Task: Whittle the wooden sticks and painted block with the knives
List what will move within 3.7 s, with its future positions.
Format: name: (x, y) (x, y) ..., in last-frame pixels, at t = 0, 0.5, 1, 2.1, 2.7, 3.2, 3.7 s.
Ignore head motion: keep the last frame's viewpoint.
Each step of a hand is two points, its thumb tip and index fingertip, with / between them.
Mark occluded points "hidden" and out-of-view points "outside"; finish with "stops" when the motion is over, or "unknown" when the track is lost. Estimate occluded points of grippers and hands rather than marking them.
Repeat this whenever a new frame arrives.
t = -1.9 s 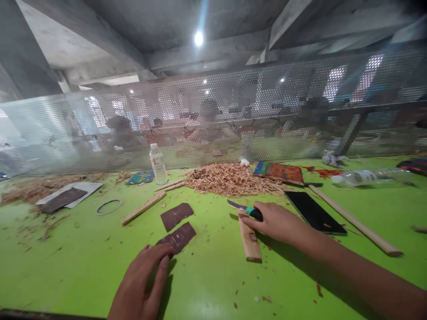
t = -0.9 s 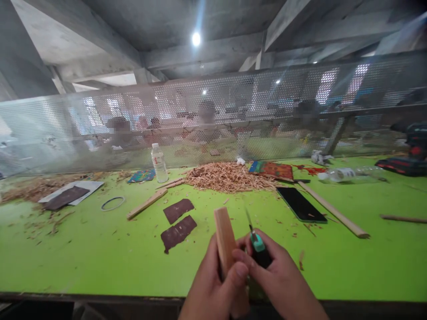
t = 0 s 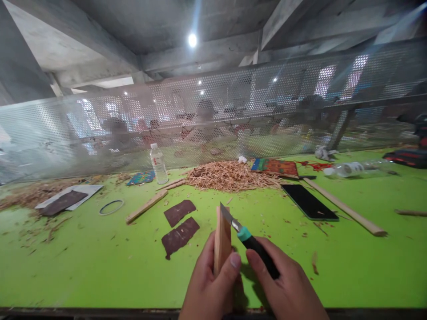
wooden block with orange-red paint: (223, 252) (216, 252) (214, 253) hidden (223, 264) (216, 261) (211, 266)
black and teal utility knife: (249, 240) (236, 251) (235, 255) (238, 262) (250, 249) (249, 238) (250, 241)
left hand: (237, 250)/(226, 228) (232, 249)/(230, 244) (231, 255)/(220, 241) unknown
right hand: (247, 249)/(242, 244) (240, 263)/(231, 239) (241, 268)/(230, 240) (243, 272)/(231, 245) (248, 260)/(244, 237) (249, 251)/(247, 234) (250, 252)/(249, 237)

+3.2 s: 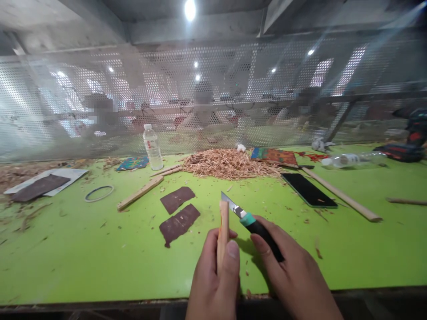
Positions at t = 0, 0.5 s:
left hand: (233, 236)/(238, 237) (237, 239)/(219, 233)

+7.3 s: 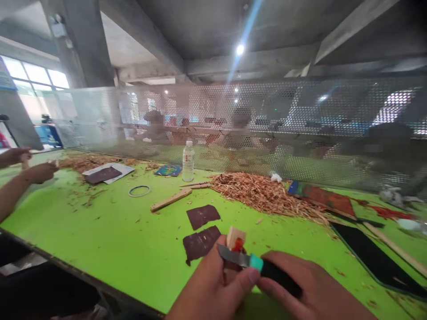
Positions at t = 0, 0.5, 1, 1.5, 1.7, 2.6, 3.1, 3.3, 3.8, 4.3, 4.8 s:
wooden block with orange-red paint: (232, 266) (218, 272) (218, 275) (223, 280) (224, 278) (225, 280) (219, 273) stops
black and teal utility knife: (262, 267) (250, 273) (250, 271) (257, 277) (261, 283) (274, 294) (269, 256) (262, 262) (262, 270) (257, 292) (256, 288)
left hand: (260, 268)/(252, 249) (244, 264)/(234, 266) (243, 266)/(235, 271) (251, 273)/(237, 254) (252, 271)/(242, 270) (250, 274)/(241, 279) (241, 266)/(233, 243) (243, 267)/(235, 246) (245, 264)/(232, 254) (252, 280)/(228, 252) (254, 276)/(229, 251)
right hand: (252, 277)/(265, 284) (242, 284)/(259, 287) (241, 284)/(254, 289) (252, 278)/(274, 315) (255, 269)/outside (258, 269)/outside (263, 254)/(261, 281) (253, 268)/(266, 289) (250, 283)/(261, 292) (252, 308)/(265, 312) (249, 305)/(253, 296)

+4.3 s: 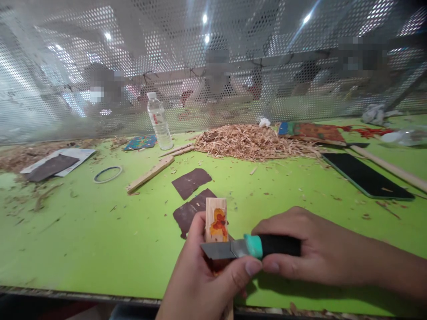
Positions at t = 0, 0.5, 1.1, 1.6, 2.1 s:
black and teal utility knife: (260, 246) (259, 243) (258, 234) (262, 228) (275, 218)
left hand: (259, 248)/(224, 217) (261, 243)/(224, 214) (258, 232)/(235, 234) (247, 228)/(232, 225) (235, 234)/(220, 211)
right hand: (259, 268)/(269, 260) (256, 267)/(256, 248) (254, 253)/(257, 239) (255, 248)/(258, 240) (277, 208)/(251, 241)

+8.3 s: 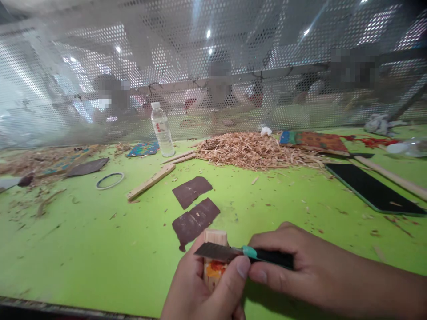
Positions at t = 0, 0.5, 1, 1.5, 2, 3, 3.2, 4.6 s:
wooden block with orange-red paint: hidden hidden hidden (213, 266) (210, 263) (207, 260) stops
black and teal utility knife: (256, 254) (264, 250) (264, 242) (262, 244) (263, 241) (263, 249) (266, 246) (265, 253)
right hand: (246, 285)/(270, 285) (248, 252)/(263, 273) (246, 239)/(254, 260) (248, 250)/(265, 262) (256, 255)/(269, 260) (258, 259)/(275, 270) (260, 258)/(271, 264) (273, 260)/(260, 244)

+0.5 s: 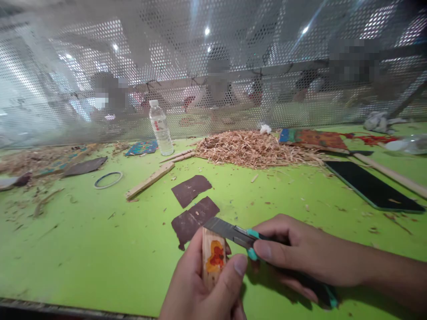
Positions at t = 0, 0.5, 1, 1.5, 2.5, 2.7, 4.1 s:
wooden block with orange-red paint: hidden hidden (213, 265) (210, 262) (207, 259) stops
black and teal utility knife: (264, 249) (264, 240) (262, 242) (263, 239) (263, 248) (266, 245) (265, 252)
right hand: (248, 251)/(263, 271) (245, 238)/(253, 258) (248, 249)/(265, 261) (256, 253)/(269, 258) (258, 258)/(275, 268) (260, 257)/(271, 263) (273, 259)/(260, 243)

